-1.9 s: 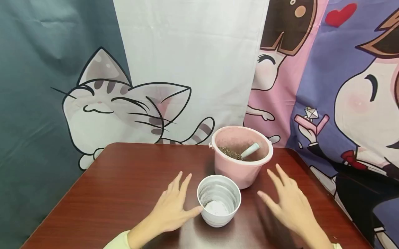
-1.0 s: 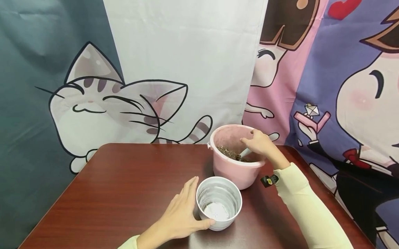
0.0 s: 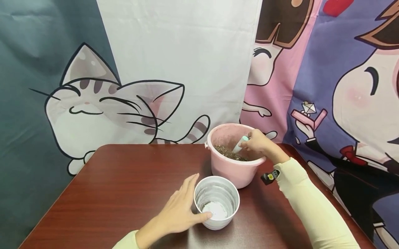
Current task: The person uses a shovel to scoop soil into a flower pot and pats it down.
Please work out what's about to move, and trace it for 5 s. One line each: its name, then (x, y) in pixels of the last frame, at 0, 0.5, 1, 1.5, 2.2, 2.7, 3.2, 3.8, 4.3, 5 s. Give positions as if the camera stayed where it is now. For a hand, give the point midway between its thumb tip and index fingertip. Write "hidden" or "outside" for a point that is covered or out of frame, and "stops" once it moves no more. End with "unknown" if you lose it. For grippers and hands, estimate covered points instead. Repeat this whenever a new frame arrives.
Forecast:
light blue garden shovel: (237, 149) (236, 148) (236, 144) (239, 141) (245, 139) (248, 138) (249, 137) (257, 136) (258, 145) (244, 181)
left hand: (205, 192) (218, 141) stops
right hand: (242, 146) (237, 145) (240, 137) (248, 132) (259, 129) (263, 129) (265, 127) (276, 126) (277, 133) (260, 166)

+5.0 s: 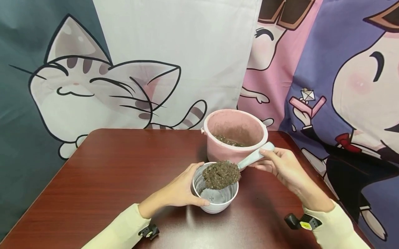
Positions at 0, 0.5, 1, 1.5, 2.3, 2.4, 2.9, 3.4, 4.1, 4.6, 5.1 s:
light blue garden shovel: (240, 167) (233, 174) (236, 172) (241, 166) (251, 136) (253, 128) (243, 122) (234, 131) (235, 131) (233, 133) (232, 134)
white ribbed flower pot: (215, 188) (215, 188) (217, 187) (225, 187) (229, 187) stops
left hand: (207, 182) (207, 182) (209, 182) (218, 182) (212, 135) (213, 131) stops
right hand: (257, 152) (243, 162) (243, 159) (253, 149) (273, 114) (275, 107) (255, 106) (239, 119) (238, 122) (235, 124) (234, 125)

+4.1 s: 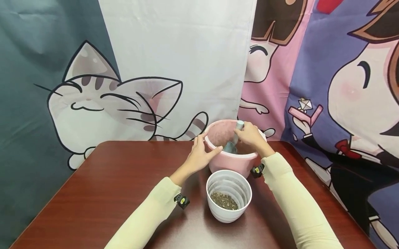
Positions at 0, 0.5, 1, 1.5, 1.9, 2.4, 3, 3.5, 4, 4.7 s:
light blue garden shovel: (234, 140) (233, 142) (232, 144) (229, 144) (229, 143) (231, 140) (242, 136) (246, 134) (248, 132) (252, 145)
left hand: (214, 139) (214, 139) (214, 139) (214, 139) (214, 139) (214, 139) (214, 139) (214, 139) (214, 171) (217, 190)
right hand: (237, 131) (234, 133) (234, 134) (234, 132) (237, 130) (243, 127) (257, 124) (263, 122) (266, 120) (269, 131)

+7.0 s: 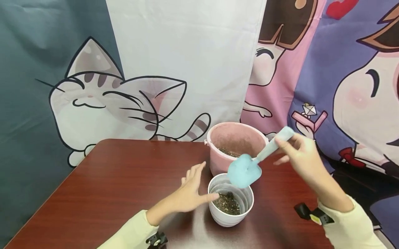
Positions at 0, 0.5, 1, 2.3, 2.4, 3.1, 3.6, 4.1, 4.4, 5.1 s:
light blue garden shovel: (256, 161) (243, 133) (232, 140) (230, 145) (230, 145) (230, 147) (231, 147) (230, 149) (232, 148) (236, 143)
left hand: (212, 178) (210, 146) (215, 140) stops
right hand: (273, 139) (258, 120) (237, 127) (232, 132) (233, 132) (232, 133) (233, 133) (235, 135) (237, 134) (248, 128)

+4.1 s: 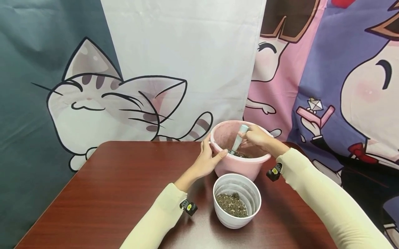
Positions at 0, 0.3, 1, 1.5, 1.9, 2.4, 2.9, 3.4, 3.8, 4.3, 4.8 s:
light blue garden shovel: (234, 148) (236, 147) (240, 142) (246, 135) (246, 133) (250, 132) (256, 133) (259, 154) (253, 184) (249, 190) (253, 183)
left hand: (218, 142) (218, 141) (218, 142) (218, 141) (218, 141) (215, 140) (219, 173) (228, 193) (227, 197) stops
right hand: (238, 134) (241, 133) (252, 126) (261, 121) (261, 121) (267, 120) (275, 121) (278, 140) (271, 168) (263, 175) (264, 167)

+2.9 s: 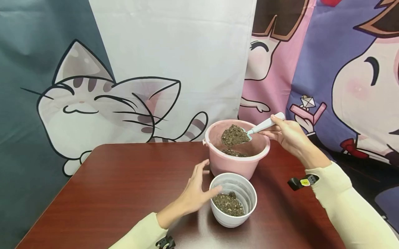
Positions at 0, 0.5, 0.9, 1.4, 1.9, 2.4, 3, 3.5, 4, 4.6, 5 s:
light blue garden shovel: (251, 132) (254, 153) (249, 182) (245, 189) (249, 181) (248, 179) (253, 155) (252, 130) (235, 135) (232, 140) (235, 139)
left hand: (215, 173) (224, 192) (224, 196) (225, 196) (225, 196) (225, 196) (213, 175) (208, 150) (213, 140) stops
right hand: (269, 119) (272, 138) (266, 166) (258, 173) (258, 165) (257, 163) (272, 135) (269, 114) (240, 123) (234, 130) (237, 129)

